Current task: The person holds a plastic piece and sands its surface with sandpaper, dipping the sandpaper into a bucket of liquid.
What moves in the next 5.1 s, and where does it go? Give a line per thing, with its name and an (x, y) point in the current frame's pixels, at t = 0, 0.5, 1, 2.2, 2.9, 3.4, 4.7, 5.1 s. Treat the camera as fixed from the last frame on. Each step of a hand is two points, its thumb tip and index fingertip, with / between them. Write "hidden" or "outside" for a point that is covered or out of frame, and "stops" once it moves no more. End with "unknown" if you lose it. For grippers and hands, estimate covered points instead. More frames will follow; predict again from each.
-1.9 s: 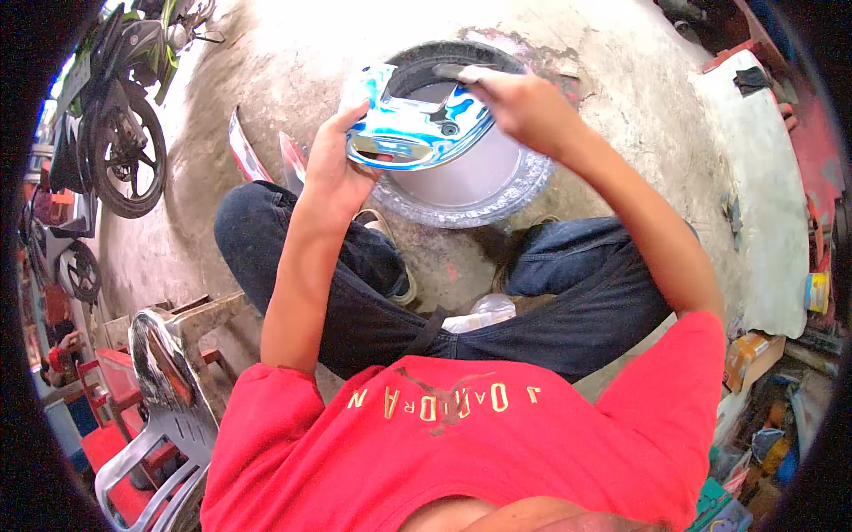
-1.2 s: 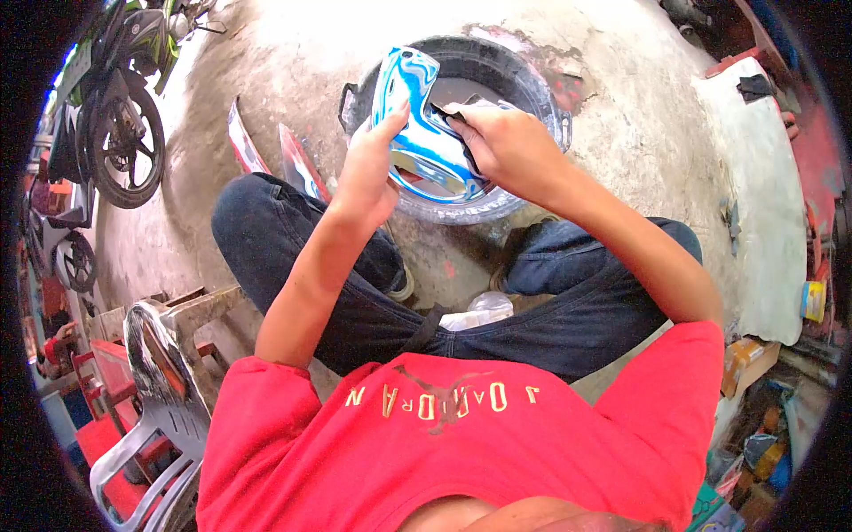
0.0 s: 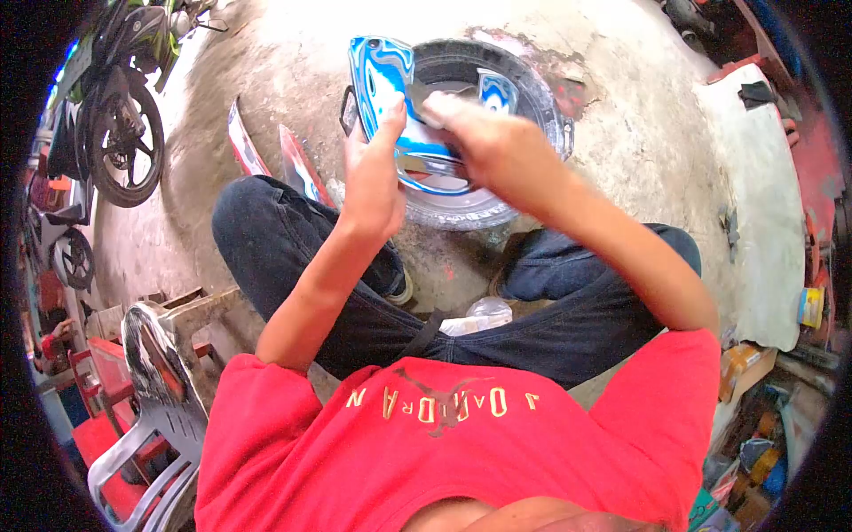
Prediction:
blue and white U-shaped plastic panel: (423, 140) (410, 125) (400, 121) (449, 136) (454, 146) (460, 156) (450, 147) (454, 144)
dark grey sandpaper piece: (430, 112) (469, 82) (435, 114) (441, 65) (461, 65) (466, 71) (442, 77) (424, 83)
left hand: (395, 104)/(404, 93) (367, 93)/(381, 89) (361, 86)/(381, 82) (436, 118)/(441, 104) (456, 140)/(450, 116) (462, 152)/(461, 133) (458, 133)/(455, 111) (455, 120)/(451, 103)
right hand: (450, 136)/(433, 103) (481, 117)/(455, 90) (472, 143)/(435, 119) (470, 95)/(444, 70) (470, 92)/(451, 67) (470, 100)/(451, 73) (461, 106)/(436, 77) (455, 114)/(426, 87)

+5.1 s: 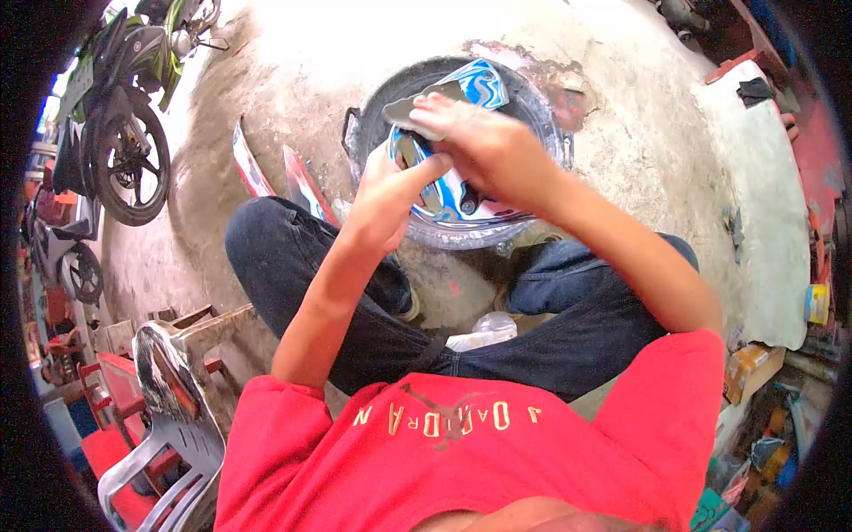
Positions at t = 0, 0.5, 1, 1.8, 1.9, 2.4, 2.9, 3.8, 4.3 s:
blue and white U-shaped plastic panel: (450, 173) (450, 159) (443, 189) (449, 165) (452, 165) (453, 206) (445, 187) (444, 167) (444, 185)
dark grey sandpaper piece: (418, 114) (476, 64) (409, 131) (464, 92) (477, 85) (411, 143) (447, 110) (446, 86) (405, 127)
left hand: (449, 150)/(446, 132) (455, 163)/(450, 138) (450, 165)/(450, 147) (451, 176)/(447, 162) (452, 177)/(448, 163) (450, 192)/(450, 175) (450, 183)/(449, 161) (448, 156)/(448, 138) (439, 163)/(446, 139)
right hand: (449, 144)/(420, 118) (490, 100)/(466, 72) (447, 160)/(407, 137) (484, 115)/(459, 96) (491, 108)/(467, 88) (448, 176)/(407, 147) (472, 123)/(452, 103) (465, 113)/(437, 79) (449, 151)/(406, 121)

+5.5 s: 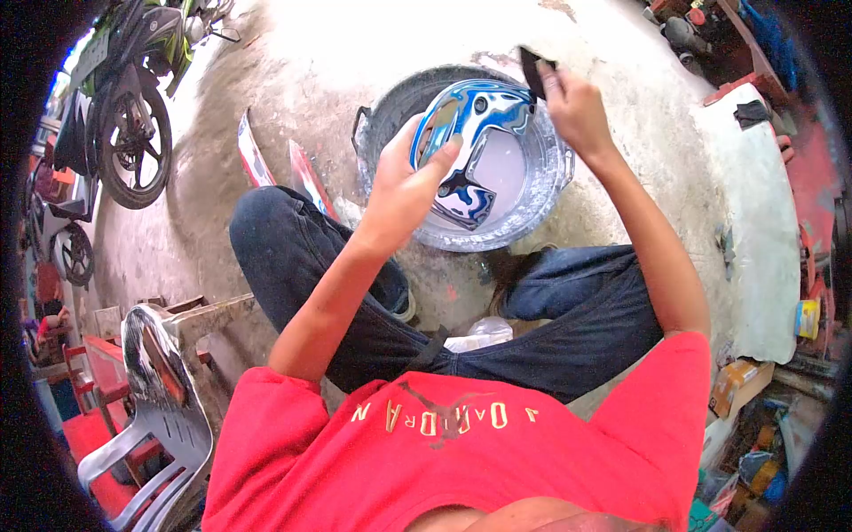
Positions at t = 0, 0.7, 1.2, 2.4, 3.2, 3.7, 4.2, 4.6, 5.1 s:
blue and white U-shaped plastic panel: (466, 138) (414, 135) (409, 129) (422, 153) (400, 185) (424, 187) (424, 183) (415, 186) (416, 187)
dark grey sandpaper piece: (532, 70) (469, 191) (480, 117) (454, 127) (426, 175) (476, 121) (444, 193) (435, 184) (472, 125)
left hand: (459, 138)/(458, 116) (410, 119)/(391, 100) (375, 105)/(384, 99) (408, 143)/(413, 127) (390, 188)/(393, 170) (403, 181)/(404, 162) (396, 174)/(411, 163) (395, 183)/(401, 167) (383, 180)/(396, 166)
right hand: (540, 72)/(544, 75) (461, 190)/(465, 191) (474, 106)/(480, 116) (471, 162)/(456, 134) (454, 202)/(427, 181) (494, 151)/(481, 122) (468, 218)/(450, 194) (461, 207)/(437, 184) (481, 159)/(469, 134)

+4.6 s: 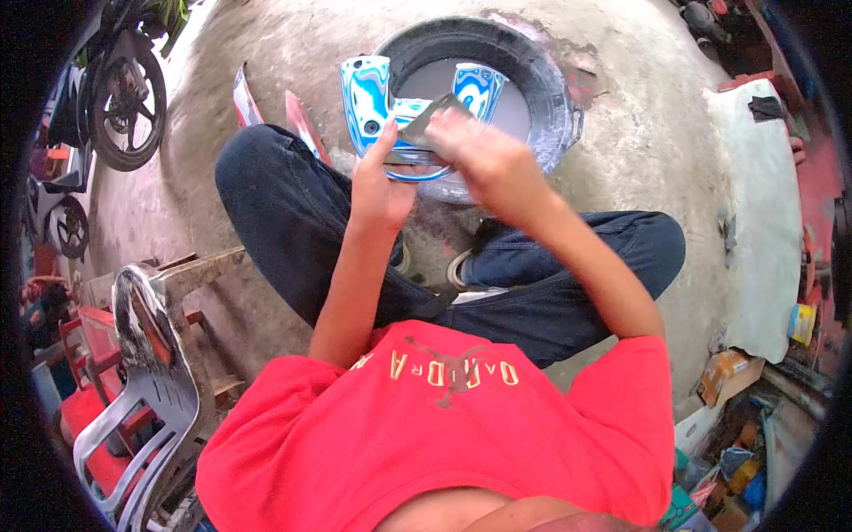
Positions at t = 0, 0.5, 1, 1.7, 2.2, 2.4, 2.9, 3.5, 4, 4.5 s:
dark grey sandpaper piece: (434, 125) (477, 69) (422, 130) (423, 133) (459, 92) (430, 134) (449, 105) (417, 144) (467, 95) (450, 114)
left hand: (391, 123)/(398, 109) (378, 120)/(393, 107) (373, 116)/(389, 103) (375, 119)/(388, 104) (374, 120)/(394, 108) (380, 122)/(389, 107) (376, 120)/(394, 107) (363, 117)/(394, 102) stops
right hand: (461, 152)/(436, 125) (485, 104)/(473, 78) (450, 158)/(422, 130) (444, 168)/(420, 142) (472, 124)/(461, 101) (444, 171)/(424, 140) (458, 138)/(444, 111) (446, 174)/(419, 152) (479, 124)/(465, 101) (467, 147)/(451, 122)

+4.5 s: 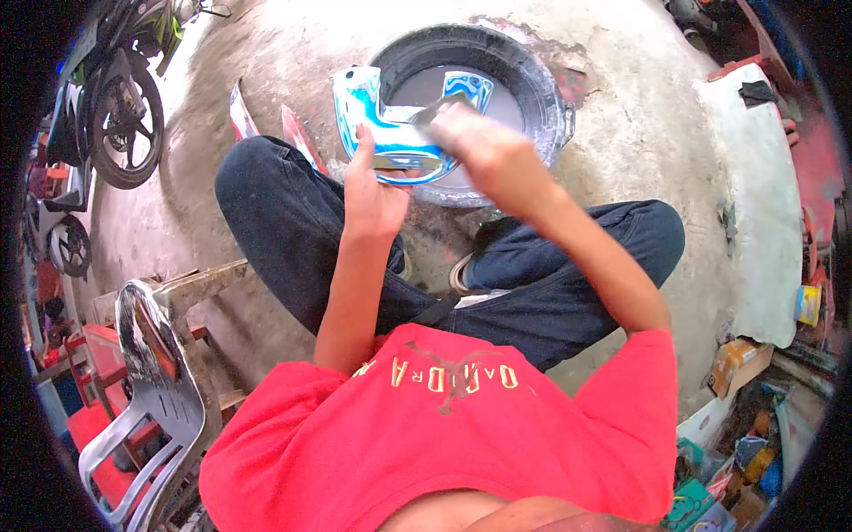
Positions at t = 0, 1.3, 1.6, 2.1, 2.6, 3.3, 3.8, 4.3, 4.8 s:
blue and white U-shaped plastic panel: (405, 134) (409, 136) (407, 138) (388, 124) (380, 131) stops
dark grey sandpaper piece: (442, 116) (477, 70) (449, 97) (474, 74) (459, 99) (454, 103) (433, 108) (471, 89) (424, 128)
left hand: (358, 123)/(384, 110) (356, 126)/(380, 110) (358, 125)/(376, 108) (383, 135)/(396, 99) (353, 127)/(380, 99) (349, 129)/(379, 103) stops
right hand: (460, 147)/(443, 123) (490, 104)/(473, 79) (476, 128)/(448, 106) (490, 100)/(485, 75) (470, 133)/(444, 109) (469, 131)/(448, 106) (454, 146)/(432, 122) (477, 110)/(469, 85) (446, 153)/(426, 127)

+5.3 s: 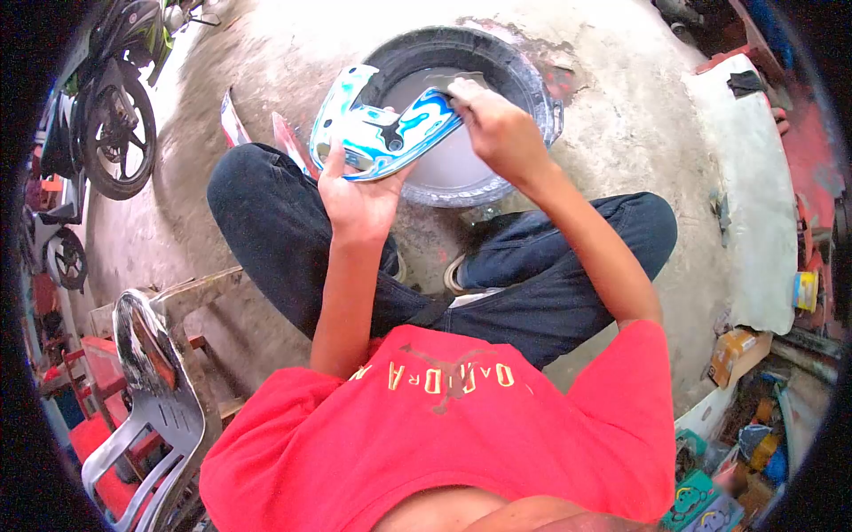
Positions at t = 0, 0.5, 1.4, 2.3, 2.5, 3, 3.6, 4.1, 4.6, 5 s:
blue and white U-shaped plastic panel: (370, 133) (370, 133) (371, 134) (366, 137) (370, 135) (364, 133) (361, 130) (352, 125) (361, 123) (359, 139)
dark grey sandpaper piece: (457, 89) (424, 113) (439, 103) (414, 127) (451, 90) (434, 110) (494, 75) (458, 161) (460, 53) (386, 125)
left hand: (331, 134)/(360, 108) (333, 133)/(365, 106) (334, 135)/(364, 108) (333, 135)/(362, 108) (334, 135)/(362, 109) (327, 134)/(356, 107) (324, 133)/(355, 108) (309, 134)/(340, 100) (318, 127)/(351, 99) (332, 135)/(361, 112)
right hand: (468, 115)/(454, 90) (443, 140)/(424, 119) (448, 124)/(434, 105) (435, 148)/(418, 127) (460, 119)/(448, 99) (458, 129)/(440, 105) (495, 81)/(504, 91) (455, 165)/(461, 162) (469, 64)/(474, 64) (410, 151)/(388, 133)

